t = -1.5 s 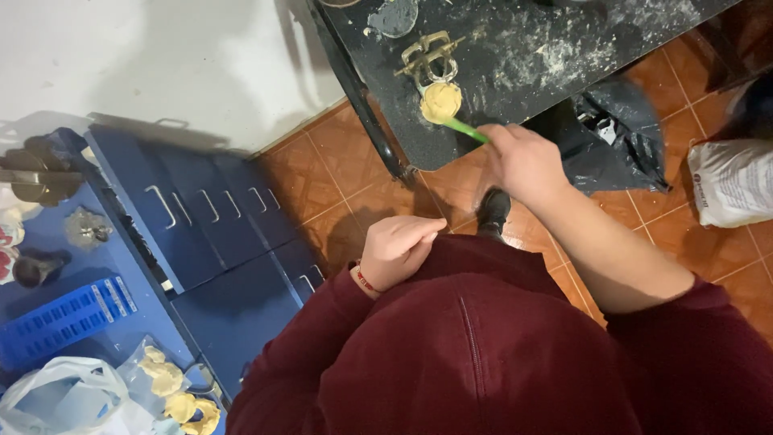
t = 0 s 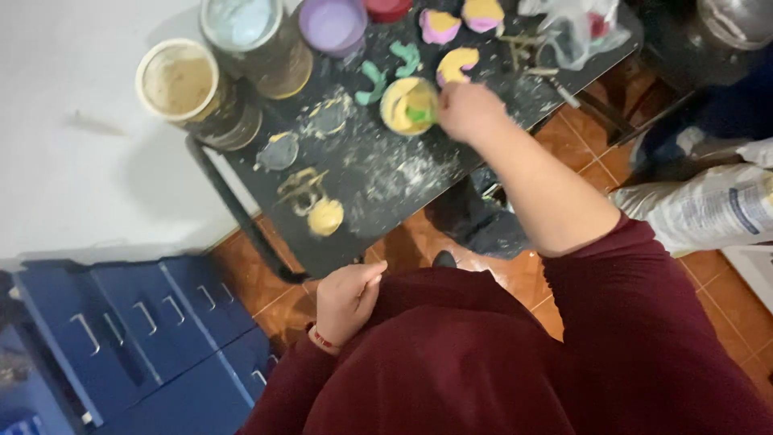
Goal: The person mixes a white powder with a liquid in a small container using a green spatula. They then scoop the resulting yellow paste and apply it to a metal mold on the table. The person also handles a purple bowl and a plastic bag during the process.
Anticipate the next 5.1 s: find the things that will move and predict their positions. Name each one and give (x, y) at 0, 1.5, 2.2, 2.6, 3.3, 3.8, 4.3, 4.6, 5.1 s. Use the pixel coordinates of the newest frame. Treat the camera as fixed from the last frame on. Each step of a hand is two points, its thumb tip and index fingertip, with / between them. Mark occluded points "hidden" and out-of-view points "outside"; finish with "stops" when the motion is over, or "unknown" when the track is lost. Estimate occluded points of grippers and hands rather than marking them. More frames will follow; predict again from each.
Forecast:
green spatula: (422, 115) (425, 133) (425, 133) (425, 133) hidden hidden hidden hidden hidden
green and pink dental model: hidden hidden (441, 192) (347, 378) (349, 361) (325, 265) (302, 225) stops
left hand: (377, 277)/(381, 266) (413, 243)/(413, 228) (433, 219)/(428, 168) (353, 380)/(320, 371) (348, 371)/(327, 355) (328, 287)/(308, 264) (296, 237)/(279, 225) (296, 238)/(280, 224) (283, 247)/(282, 224)
right hand: (440, 109)/(445, 109) outside (453, 222)/(416, 146) (376, 388)/(348, 351) (378, 369)/(354, 337) (349, 266)/(333, 245) unknown

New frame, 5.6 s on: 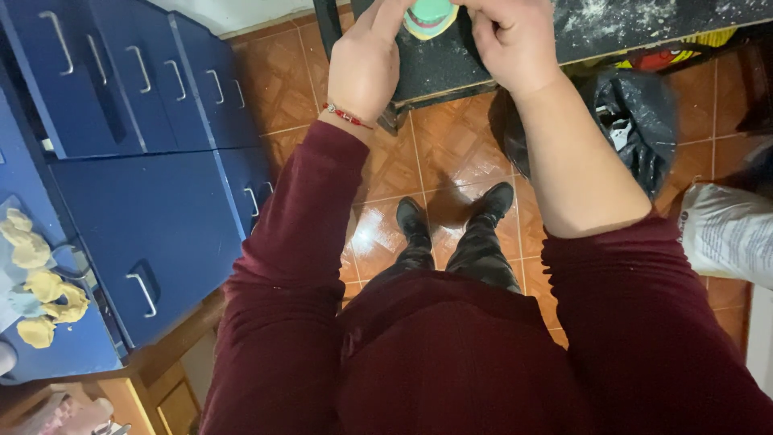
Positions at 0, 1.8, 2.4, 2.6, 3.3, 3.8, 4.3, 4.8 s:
left hand: (383, 35)/outside (410, 5)/(390, 1) (415, 5)/(394, 2) (416, 8)/(389, 4) (415, 7)/outside (412, 9)/outside (411, 11)/outside (412, 8)/outside
right hand: (487, 11)/(458, 4) outside (457, 1)/outside outside (456, 1)/outside stops

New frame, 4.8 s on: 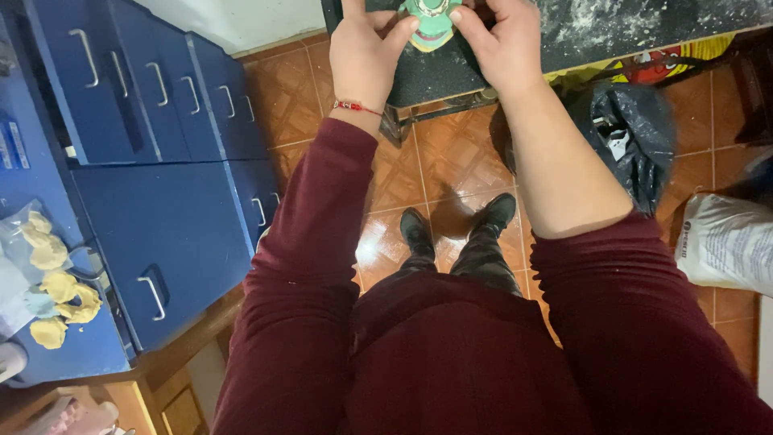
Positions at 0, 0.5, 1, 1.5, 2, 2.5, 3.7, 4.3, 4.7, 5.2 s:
green spatula: hidden hidden outside outside (511, 155) (468, 160) (416, 94) (465, 69) (476, 47) (475, 110)
clear cup of yellow paste: hidden hidden outside (627, 1) (461, 156) (412, 150) (333, 165) (340, 163) (363, 145) (406, 124)
green and pink dental model: (431, 25) (429, 24) (428, 46) stops
left hand: (412, 19)/(384, 3) (416, 27)/outside (512, 119)/(492, 90) (581, 32)/(559, 9) (424, 154)/(448, 126) (357, 146)/(407, 119) (274, 166)/(321, 136) (279, 166)/(325, 134) (298, 153)/(343, 117) (344, 110)/(387, 85)
right hand: (458, 13)/(462, 3) (456, 17)/outside outside outside (543, 171)/(529, 148) (527, 164)/(489, 155) (431, 122)/(428, 94) (495, 93)/(482, 65) (530, 66)/(513, 50) (515, 114)/(512, 95)

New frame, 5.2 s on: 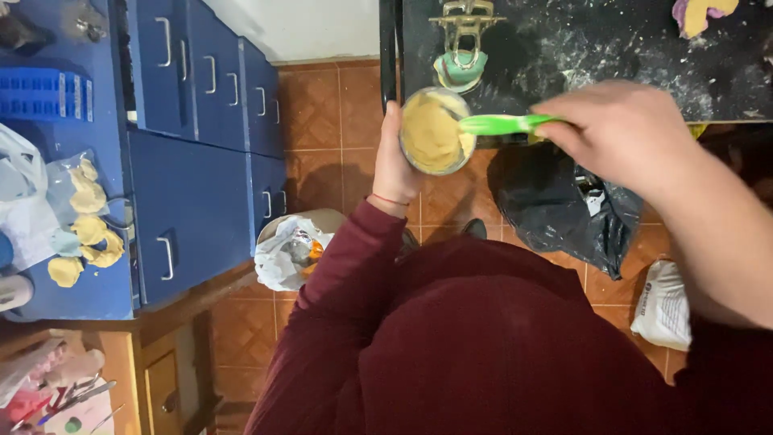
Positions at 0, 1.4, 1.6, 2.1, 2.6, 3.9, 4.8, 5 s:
green spatula: (507, 123) (469, 141) (466, 150) (510, 42) (495, 46) (486, 60) (481, 110) (498, 57)
clear cup of yellow paste: (436, 130) (431, 108) (434, 106) (417, 154) (418, 158) (423, 160) (408, 118) (387, 121)
left hand: (386, 106)/(427, 93) (396, 98)/(408, 68) (385, 104)/(406, 69) (370, 142)/(406, 128) (373, 144)/(409, 130) (379, 145)/(416, 132) (361, 106)/(402, 91) (338, 114)/(379, 95)
right hand: (542, 131)/(542, 115) (489, 146)/(490, 136) (482, 155)/(477, 158) (523, 45)/(532, 40) (519, 57)/(518, 44) (502, 66)/(507, 56) (505, 121)/(489, 108) (530, 72)/(523, 58)

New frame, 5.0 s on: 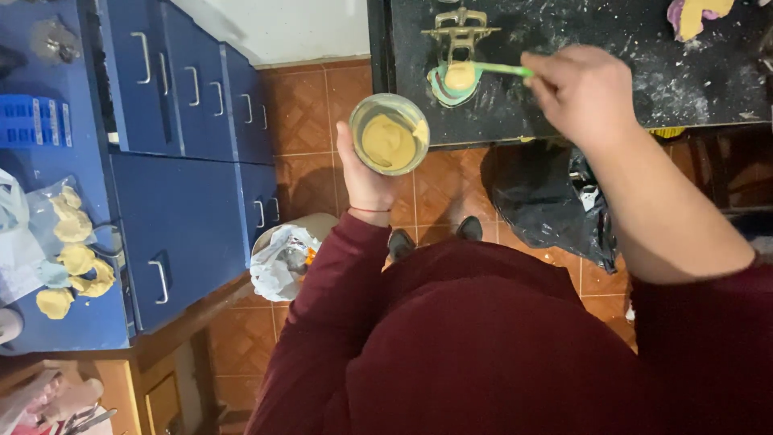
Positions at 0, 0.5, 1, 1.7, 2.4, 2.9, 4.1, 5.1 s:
green spatula: (501, 69) (497, 66) (500, 70) (482, 75) (476, 67) (494, 60) (502, 62) (508, 61)
clear cup of yellow paste: (389, 134) (390, 149) (393, 151) (394, 154) (393, 155) (398, 157) (414, 142) (412, 143)
left hand: (338, 128)/(380, 107) (337, 142)/(381, 121) (341, 145)/(382, 125) (339, 144)/(384, 123) (339, 145)/(384, 124) (344, 145)/(389, 125) (365, 130)/(398, 107) (361, 132)/(400, 109)
right hand: (533, 84)/(527, 70) (529, 72)/(523, 62) (537, 81)/(534, 71) (509, 80)/(504, 71) (505, 72)/(499, 61) (529, 71)/(524, 60) (536, 74)/(533, 61) (540, 78)/(539, 63)

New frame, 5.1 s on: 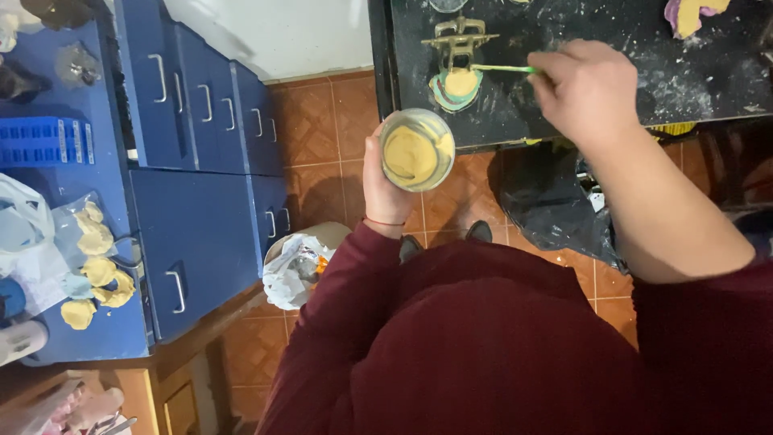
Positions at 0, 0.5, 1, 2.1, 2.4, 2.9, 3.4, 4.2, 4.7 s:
green spatula: (507, 68) (465, 102) (452, 152) (505, 187) (556, 96) (540, 87) (553, 99) (552, 104) (525, 149)
clear cup of yellow paste: (415, 150) (440, 137) (439, 150) (435, 186) (444, 191) (463, 188) (466, 191) (460, 173) (495, 144)
left hand: (365, 140)/(403, 117) (404, 117)/(425, 94) (401, 138)/(420, 109) (381, 176)/(424, 159) (395, 176)/(438, 159) (419, 174)/(449, 155) (423, 176)/(454, 155) (414, 163)/(451, 147) (453, 126)/(476, 102)
right hand: (539, 83)/(537, 69) (509, 122)/(484, 96) (489, 170)/(468, 148) (522, 199)/(513, 203) (574, 93)/(576, 93) (576, 100)/(576, 94) (578, 119)/(574, 102) (564, 111)/(565, 98) (547, 162)/(542, 146)

